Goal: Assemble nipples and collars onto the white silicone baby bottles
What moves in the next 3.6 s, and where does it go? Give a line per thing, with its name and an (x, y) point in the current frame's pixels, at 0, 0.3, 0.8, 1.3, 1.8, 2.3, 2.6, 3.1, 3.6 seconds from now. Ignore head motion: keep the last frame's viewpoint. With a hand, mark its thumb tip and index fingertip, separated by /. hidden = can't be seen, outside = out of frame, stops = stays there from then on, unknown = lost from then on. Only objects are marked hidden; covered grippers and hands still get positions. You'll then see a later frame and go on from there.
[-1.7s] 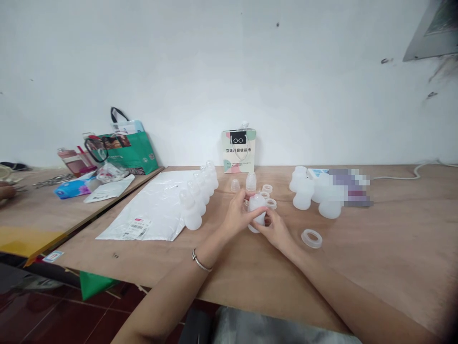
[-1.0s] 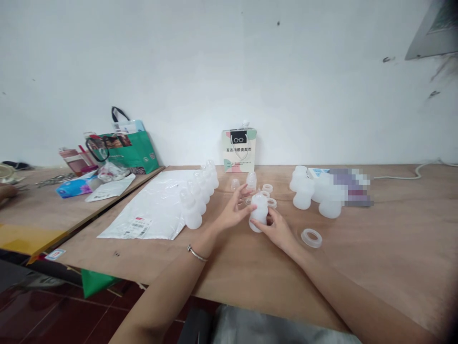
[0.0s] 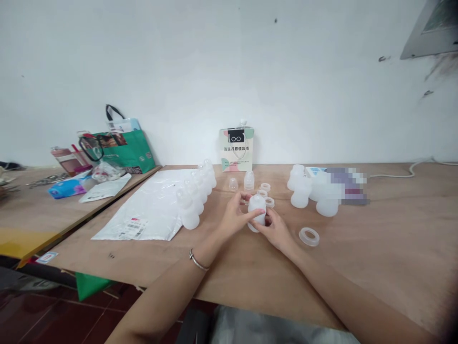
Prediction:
white silicone baby bottle with collar: (256, 212) (256, 212) (255, 218) (256, 212) (256, 211) (257, 212) (258, 212) (258, 211) (228, 171)
clear bottle cap: (233, 184) (233, 184) (233, 184) (233, 184) (231, 177) (259, 191) (261, 194) (263, 195) (230, 158)
left hand: (260, 211)/(252, 199) (259, 210)/(255, 197) (258, 214)/(258, 203) (235, 186)/(233, 180) (235, 179)/(231, 171) (260, 200)/(261, 184) (260, 203)/(260, 186) (263, 213)/(261, 188) (232, 165)/(222, 148)

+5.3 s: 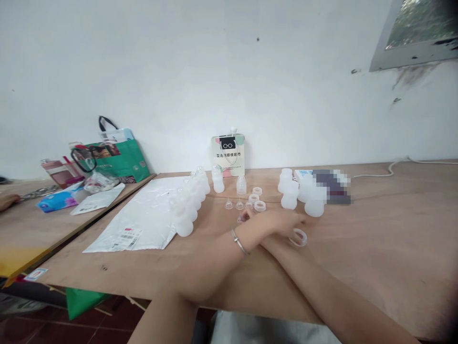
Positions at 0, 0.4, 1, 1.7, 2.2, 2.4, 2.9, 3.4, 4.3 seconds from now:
translucent collar ring: (298, 237) (272, 187) (247, 200) (251, 202) (251, 200) (252, 199) (252, 200) (251, 202) (255, 209)
clear silicone nipple: hidden (255, 216) (255, 209) hidden hidden hidden (283, 211) (258, 208) (256, 213)
left hand: (303, 245)/(305, 230) (277, 196)/(274, 180) (246, 202)/(247, 199) (252, 205)/(252, 204) (250, 203)/(251, 201) (252, 203)/(253, 200) (252, 204)/(254, 198) (249, 204)/(251, 201) (253, 207)/(260, 209)

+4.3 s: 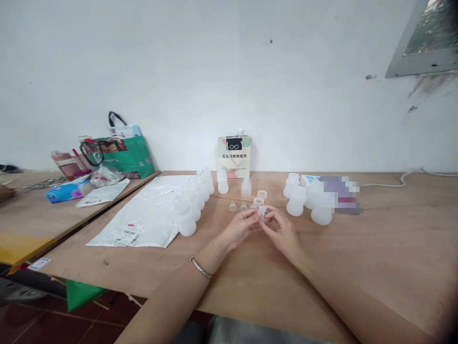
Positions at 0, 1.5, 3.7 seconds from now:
translucent collar ring: (262, 213) (261, 213) (251, 203)
clear silicone nipple: (262, 217) (259, 213) (251, 204)
white silicone baby bottle body: (323, 209) (323, 209) (298, 209)
left hand: (259, 211)/(267, 213) (257, 213)/(253, 217) (244, 197)/(253, 199)
right hand: (260, 222)/(264, 222) (259, 220)/(258, 206) (290, 216)/(301, 203)

